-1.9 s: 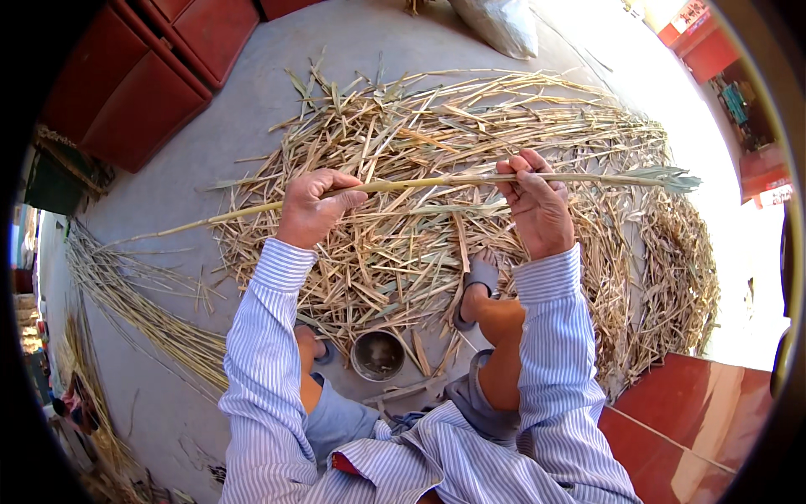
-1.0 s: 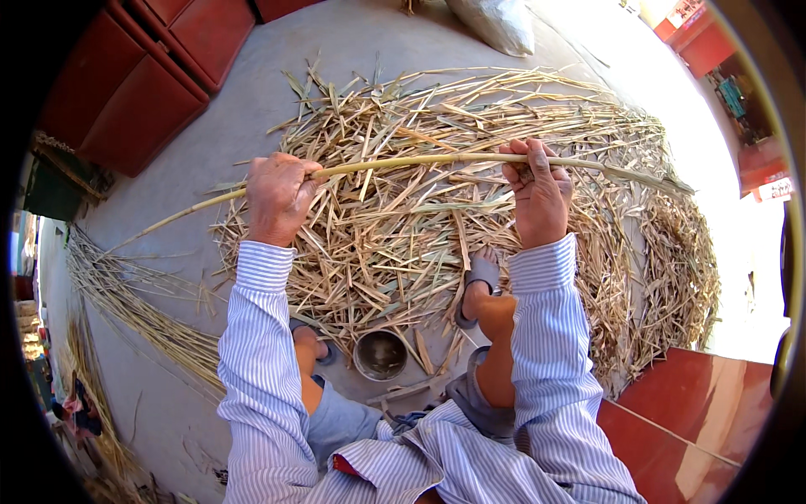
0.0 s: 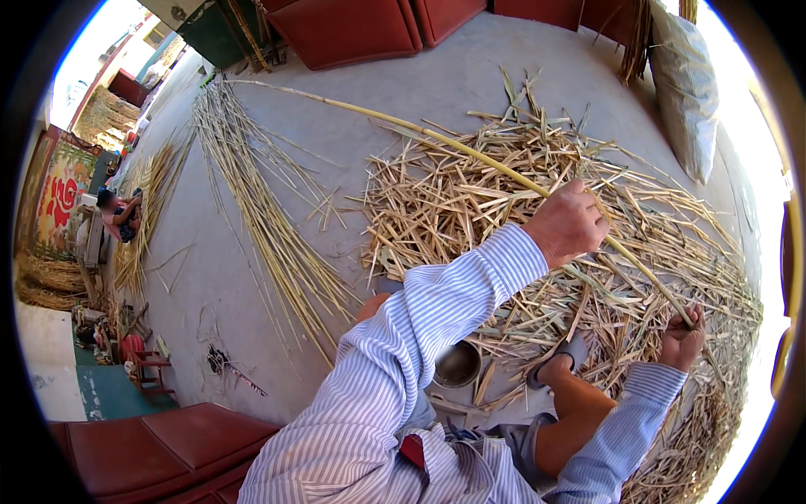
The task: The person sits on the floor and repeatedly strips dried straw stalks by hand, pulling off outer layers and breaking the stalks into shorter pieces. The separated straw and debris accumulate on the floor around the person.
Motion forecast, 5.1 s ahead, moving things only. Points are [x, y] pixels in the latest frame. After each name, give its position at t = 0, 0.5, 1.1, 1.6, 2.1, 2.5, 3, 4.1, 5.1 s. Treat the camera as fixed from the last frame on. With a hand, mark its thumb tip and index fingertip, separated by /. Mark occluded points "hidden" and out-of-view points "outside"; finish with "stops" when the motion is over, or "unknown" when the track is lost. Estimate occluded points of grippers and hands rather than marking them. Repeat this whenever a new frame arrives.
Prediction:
long yellow-green straw stalk: [529, 184] [508, 200] [554, 213] [554, 215] [548, 217] [561, 224] [563, 229] [576, 218] [496, 192]
narrow green leaf with sheath: hidden hidden [647, 265] [524, 57] [576, 175] hidden hidden hidden hidden
broad green leaf with sheath: hidden hidden hidden hidden hidden hidden hidden [663, 269] [641, 262]
left hand: [597, 235]/[588, 230] [578, 240]/[574, 231] [525, 207]/[522, 197] [498, 129]/[491, 128] [523, 209]/[515, 186] [536, 220]/[535, 208] [501, 163]/[485, 147] [544, 212]/[540, 200] [577, 238]/[574, 225]
right hand: [701, 307]/[698, 306] [624, 239]/[603, 239] [620, 247]/[612, 234] [636, 251]/[629, 246] [660, 269]/[653, 262] [668, 274]/[661, 268] [671, 274]/[663, 270] [634, 255]/[629, 243] [658, 271]/[653, 262]

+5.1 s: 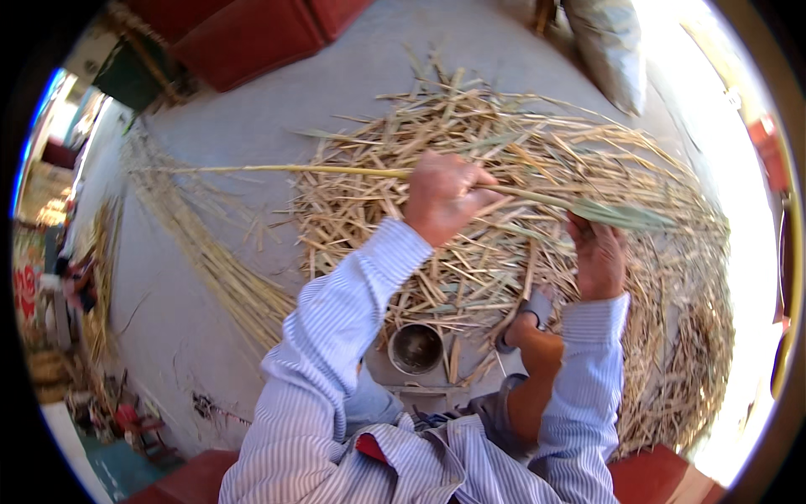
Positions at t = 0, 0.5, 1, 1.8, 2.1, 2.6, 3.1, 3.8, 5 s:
long yellow-green straw stalk: [397, 174] [463, 195] [479, 192] [459, 179] [416, 175] [412, 178] [392, 170] [405, 173] [354, 164]
broad green leaf with sheath: [577, 207] [517, 62] [511, 147] [511, 147] [511, 147] hidden hidden hidden hidden
left hand: [494, 199]/[487, 187] [442, 122]/[429, 118] [475, 200]/[462, 190] [513, 203]/[501, 189] [476, 197]/[463, 182] [494, 197]/[490, 182] [435, 157]/[423, 133] [494, 193]/[482, 187] [495, 197]/[480, 186]
right hand: [597, 212]/[590, 204] [601, 220]/[595, 216] [621, 218]/[615, 211] [560, 199]/[551, 193] [562, 194]/[549, 191] [562, 196]/[532, 193] [556, 198]/[530, 198] [552, 197]/[543, 190] [535, 202]/[529, 189]

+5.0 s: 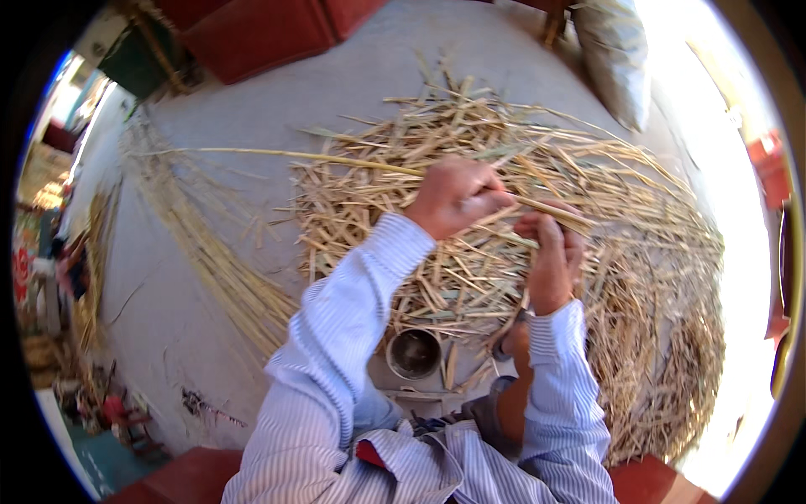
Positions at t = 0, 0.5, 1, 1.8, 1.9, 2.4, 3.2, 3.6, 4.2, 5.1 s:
long yellow-green straw stalk: [371, 165] [398, 198] [375, 179] [390, 201] [377, 205] [214, 252] [188, 310] [166, 287] hidden hidden
left hand: [510, 207]/[495, 196] [482, 221]/[461, 220] [463, 212]/[450, 204] [470, 240]/[460, 226] [444, 230]/[440, 223] [342, 297]/[337, 292] [256, 366]/[255, 368] [230, 345]/[228, 338] [296, 367]/[296, 357] [292, 363]/[292, 353]
right hand: [548, 214]/[542, 201] [523, 230]/[520, 221] [520, 234]/[524, 211] [512, 235]/[506, 235] [507, 238]/[508, 229] [543, 234]/[563, 201] [553, 322]/[542, 321] [568, 326]/[554, 320] [698, 353]/[683, 296] [693, 400]/[673, 370]

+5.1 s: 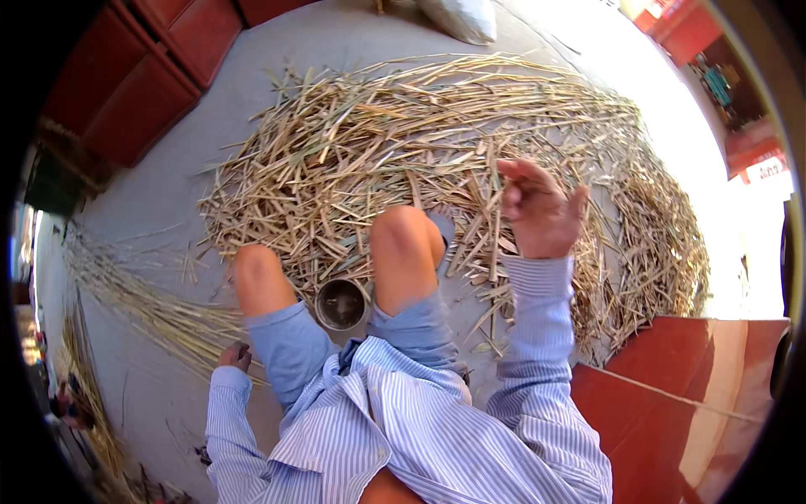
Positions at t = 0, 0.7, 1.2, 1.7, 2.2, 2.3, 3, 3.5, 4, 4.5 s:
long tan straw stalk: hidden hidden hidden hidden hidden [454, 147] [479, 110] [444, 105] [411, 105] [411, 103]
left hand: [247, 354]/[246, 346] [242, 367]/[239, 360] [199, 266]/[192, 259] [352, 312]/[351, 301] [362, 328]/[363, 321] [360, 327]/[360, 322] [336, 139]/[327, 124] [286, 147]/[276, 140] [281, 116]/[273, 115] [303, 131]/[293, 116]
right hand: [594, 186]/[524, 159] outside [654, 234]/[674, 232] [422, 173]/[423, 174] [409, 177]/[406, 172] [410, 174]/[407, 169] [399, 132]/[401, 131] [410, 105]/[401, 117] [381, 100]/[372, 106] [384, 90]/[378, 107]

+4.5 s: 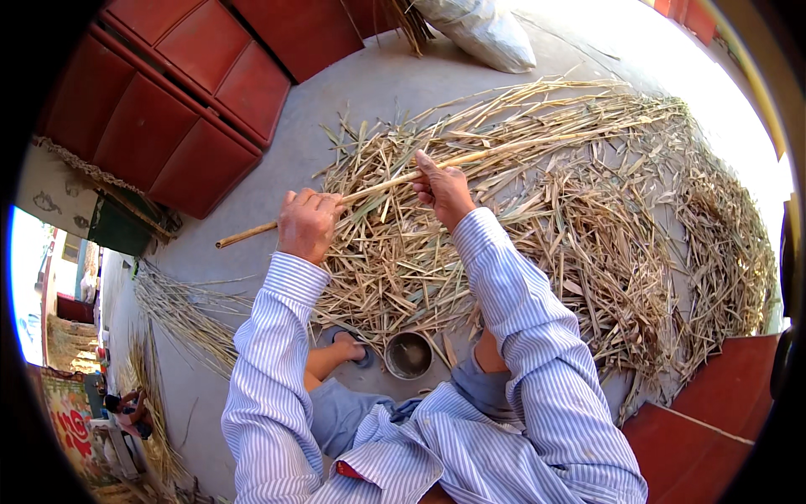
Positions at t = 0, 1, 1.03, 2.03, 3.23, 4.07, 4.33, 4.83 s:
long tan straw stalk: [447, 165] [428, 159] [424, 158] [431, 171] [408, 171] [408, 166] stops
left hand: [347, 209]/[335, 196] [222, 249]/[209, 243] [227, 246]/[214, 238] [359, 170]/[351, 174] [337, 204]/[320, 189] [295, 185]/[277, 186] [320, 207]/[310, 200] [329, 198]/[314, 192]
right hand: [420, 154]/[419, 171] [459, 144]/[452, 145] [455, 145]/[449, 146] [419, 162]/[414, 176] [433, 145]/[432, 164] [437, 141]/[432, 156] stops

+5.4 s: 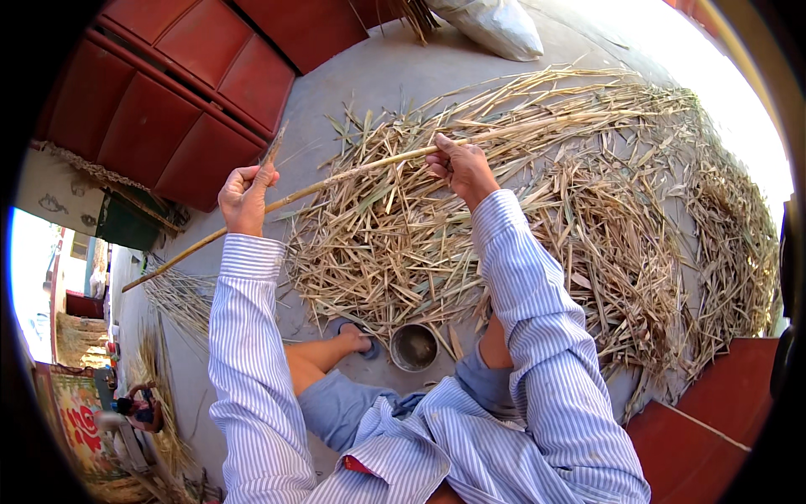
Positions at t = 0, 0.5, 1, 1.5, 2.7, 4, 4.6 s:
long tan straw stalk: [416, 154] [413, 152] [428, 152] [416, 146] [414, 159] [430, 152] [431, 160]
left hand: [275, 168]/[268, 168] [320, 201]/[306, 182] [343, 191]/[328, 182] [304, 207]/[291, 196] [325, 188]/[316, 185] [334, 194]/[328, 190] [289, 172]/[275, 173]
right hand: [441, 136]/[435, 145] [444, 128]/[439, 142] [420, 141]/[416, 151] [448, 128]/[439, 130] [454, 141]/[453, 138] [473, 133]/[467, 131] [476, 132]/[472, 136]

